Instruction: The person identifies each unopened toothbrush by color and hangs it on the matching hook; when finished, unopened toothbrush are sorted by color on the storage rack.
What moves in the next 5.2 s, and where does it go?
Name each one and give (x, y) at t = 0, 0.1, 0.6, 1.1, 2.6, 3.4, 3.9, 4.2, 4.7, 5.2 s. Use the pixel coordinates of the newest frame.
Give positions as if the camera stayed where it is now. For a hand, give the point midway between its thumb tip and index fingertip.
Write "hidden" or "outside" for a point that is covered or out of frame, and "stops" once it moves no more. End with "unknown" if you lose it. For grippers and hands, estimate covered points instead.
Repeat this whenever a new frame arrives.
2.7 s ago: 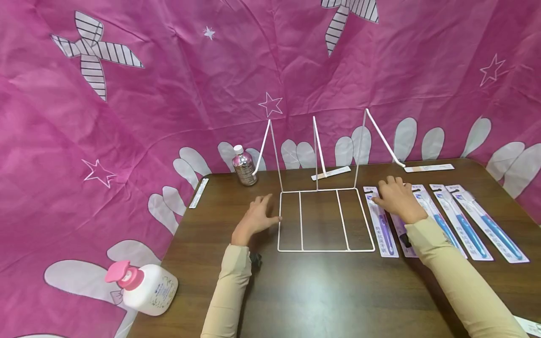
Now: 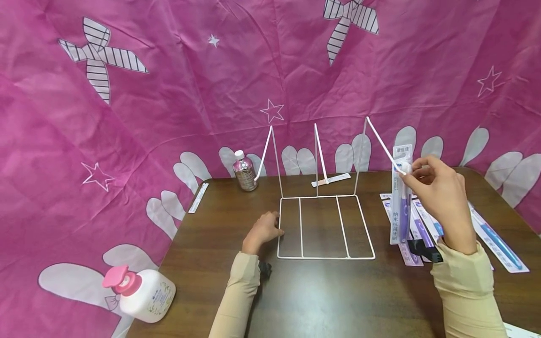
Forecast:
purple packaged toothbrush: (402, 195) (403, 195) (417, 194) (428, 194) (345, 216) (330, 206) (325, 195) (323, 185) (322, 174) (320, 164)
right hand: (408, 172) (409, 172) (424, 172) (441, 174) (344, 198) (332, 197) (329, 187) (327, 177) (323, 163) (321, 151)

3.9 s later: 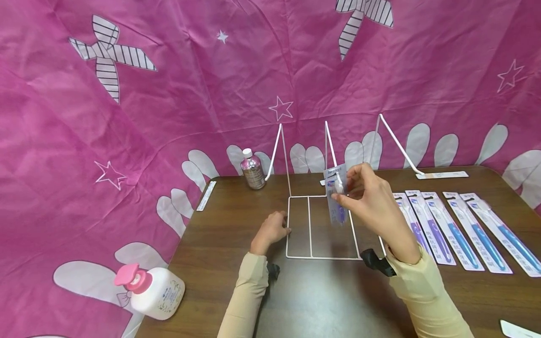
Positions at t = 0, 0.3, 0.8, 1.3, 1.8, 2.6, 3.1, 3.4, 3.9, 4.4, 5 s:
purple packaged toothbrush: (336, 195) (334, 185) (333, 173) (330, 163) (329, 154) stops
right hand: (341, 188) (339, 177) (335, 163) (332, 150) (329, 140) (335, 151) (350, 172) (365, 182) (392, 188) (404, 203) (407, 204)

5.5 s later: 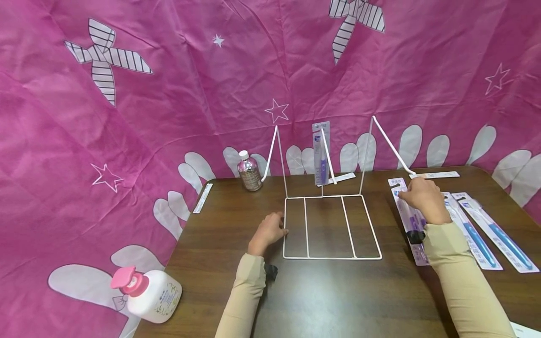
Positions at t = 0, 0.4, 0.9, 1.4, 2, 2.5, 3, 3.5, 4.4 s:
purple packaged toothbrush: (408, 219) (412, 214) (412, 201) (421, 195) (438, 194) (399, 210) (359, 219) (340, 219) (332, 202)
right hand: (405, 198) (411, 189) (414, 174) (427, 173) (446, 179) (406, 194) (364, 199) (343, 201) (336, 188)

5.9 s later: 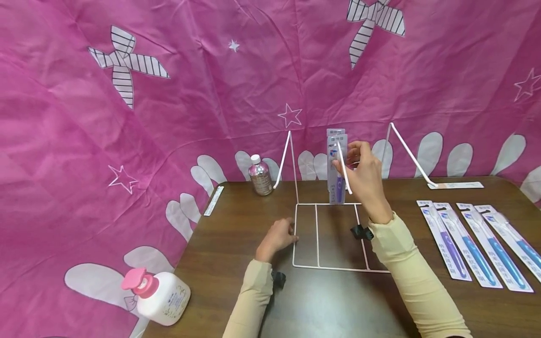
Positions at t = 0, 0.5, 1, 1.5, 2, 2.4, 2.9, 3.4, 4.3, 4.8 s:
purple packaged toothbrush: (444, 239) (444, 239) (444, 239) (444, 239) (444, 239) (434, 234) (440, 232) (448, 229) (445, 214) (457, 221)
right hand: (340, 155) (340, 154) (367, 180) (401, 195) (434, 208) (437, 215) (439, 211) (442, 200) (450, 189) (469, 195)

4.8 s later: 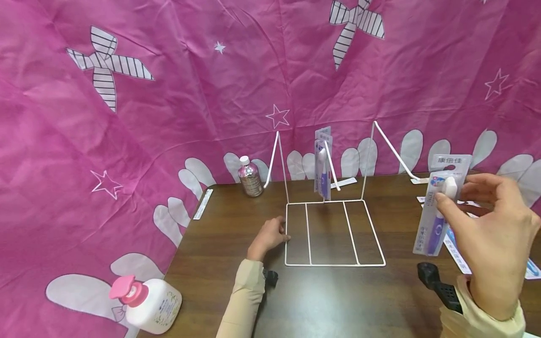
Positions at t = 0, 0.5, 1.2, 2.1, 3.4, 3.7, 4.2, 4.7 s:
purple packaged toothbrush: (438, 206) (392, 220) (344, 222) (334, 198) (327, 172) stops
right hand: (448, 187) (401, 199) (346, 210) (337, 188) (331, 165) (345, 178) (393, 190) (434, 203)

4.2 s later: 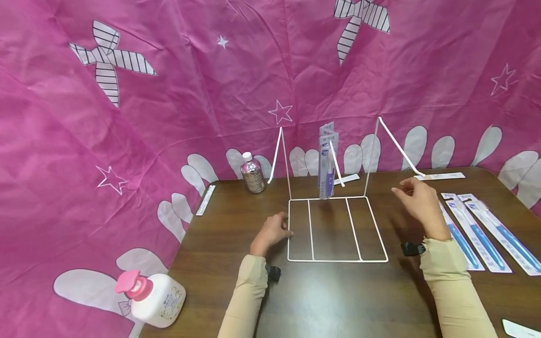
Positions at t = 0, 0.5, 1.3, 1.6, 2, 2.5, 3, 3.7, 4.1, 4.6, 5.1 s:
blue packaged toothbrush: (455, 232) (455, 232) (455, 232) (444, 221) (450, 216) (450, 211) (457, 206) (472, 190) (501, 184) hidden (453, 181)
right hand: (396, 187) (437, 200) (438, 207) (440, 209) (448, 203) (446, 194) (449, 185) (446, 177) (444, 185) (432, 199) (417, 192)

